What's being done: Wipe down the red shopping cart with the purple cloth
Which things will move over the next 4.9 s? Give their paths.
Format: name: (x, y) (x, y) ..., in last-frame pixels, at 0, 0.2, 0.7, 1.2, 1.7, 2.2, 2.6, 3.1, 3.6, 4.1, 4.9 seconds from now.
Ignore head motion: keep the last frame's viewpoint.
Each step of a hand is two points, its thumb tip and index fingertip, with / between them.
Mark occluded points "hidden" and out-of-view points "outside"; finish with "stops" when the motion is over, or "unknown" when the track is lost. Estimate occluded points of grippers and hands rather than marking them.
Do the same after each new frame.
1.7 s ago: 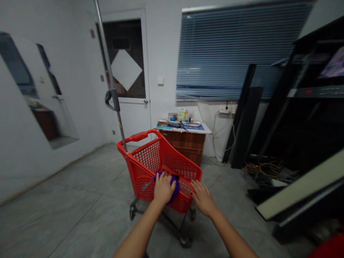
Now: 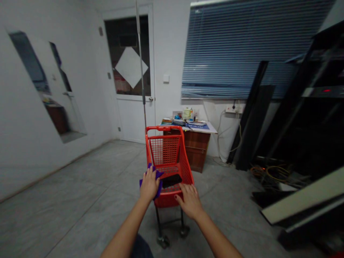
red shopping cart: (169, 166) (169, 166) (169, 168) (171, 166) (174, 165) (178, 167) (180, 166) (185, 170) (189, 169) (195, 171) (195, 173)
purple cloth: (153, 181) (150, 186) (153, 187) (156, 189) (154, 190) (153, 186) (160, 188) (161, 196) (165, 193) (166, 191) (165, 182)
left hand: (157, 178)/(156, 171) (156, 184)/(154, 177) (159, 185)/(156, 179) (166, 190)/(160, 183) (160, 186)/(159, 182) (158, 182)/(156, 177) (164, 183)/(162, 179) (165, 189)/(165, 186) (169, 187)/(168, 182) (172, 181)/(169, 182) (169, 175)/(166, 175)
right hand: (177, 194)/(179, 184) (171, 196)/(175, 184) (171, 199)/(174, 187) (176, 196)/(180, 185) (169, 199)/(174, 185) (176, 192)/(177, 181) (179, 190)/(181, 180) (177, 196)/(178, 185) (178, 186)/(183, 174) (179, 188)/(182, 175) (193, 182)/(199, 171)

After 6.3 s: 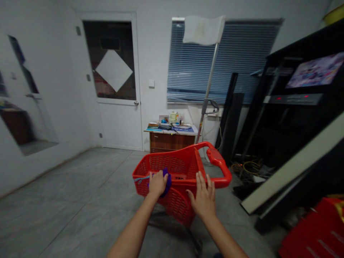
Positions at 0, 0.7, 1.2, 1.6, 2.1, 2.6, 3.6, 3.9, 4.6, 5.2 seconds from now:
red shopping cart: (178, 181) (179, 182) (177, 181) (175, 178) (172, 172) (173, 165) (178, 173) (178, 173) (173, 173) (172, 172)
purple cloth: (163, 182) (176, 183) (170, 181) (175, 180) (173, 180) (171, 176) (158, 171) (164, 169) (152, 164) (153, 163)
left hand: (167, 174)/(164, 176) (179, 175)/(176, 175) (173, 173)/(170, 174) (177, 172)/(176, 172) (177, 171)/(176, 171) (178, 172)/(176, 171) (167, 167)/(163, 164) (171, 167)/(168, 162) (156, 159)/(153, 156) (157, 160)/(154, 155)
right hand: (189, 188)/(198, 174) (203, 185)/(218, 172) (210, 185)/(223, 172) (200, 190)/(211, 175) (186, 194)/(193, 172) (185, 175)/(188, 162) (195, 174)/(200, 161) (197, 179)/(205, 165) (186, 186)/(195, 169) (182, 194)/(193, 173)

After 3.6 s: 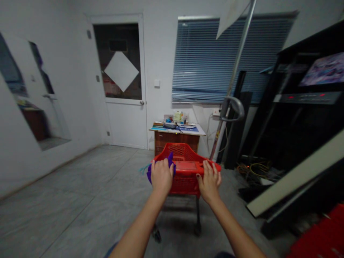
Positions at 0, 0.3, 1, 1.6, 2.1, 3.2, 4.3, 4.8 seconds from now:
red shopping cart: (182, 171) (182, 171) (177, 170) (176, 169) (177, 171) (180, 174) (178, 175) (178, 177)
purple cloth: (162, 168) (168, 166) (156, 161) (158, 161) (158, 163) (160, 174) (151, 173) (155, 179)
left hand: (172, 164)/(168, 162) (175, 164)/(172, 159) (161, 157)/(158, 153) (161, 157)/(159, 153) (161, 159)/(159, 154) (161, 173)/(160, 165) (160, 180)/(157, 170) (157, 187)/(163, 177)
right hand: (198, 173)/(205, 160) (201, 178)/(210, 164) (190, 184)/(199, 167) (185, 191)/(197, 171) (196, 194)/(204, 174) (182, 181)/(183, 170) (178, 175)/(175, 171) (175, 180)/(172, 175)

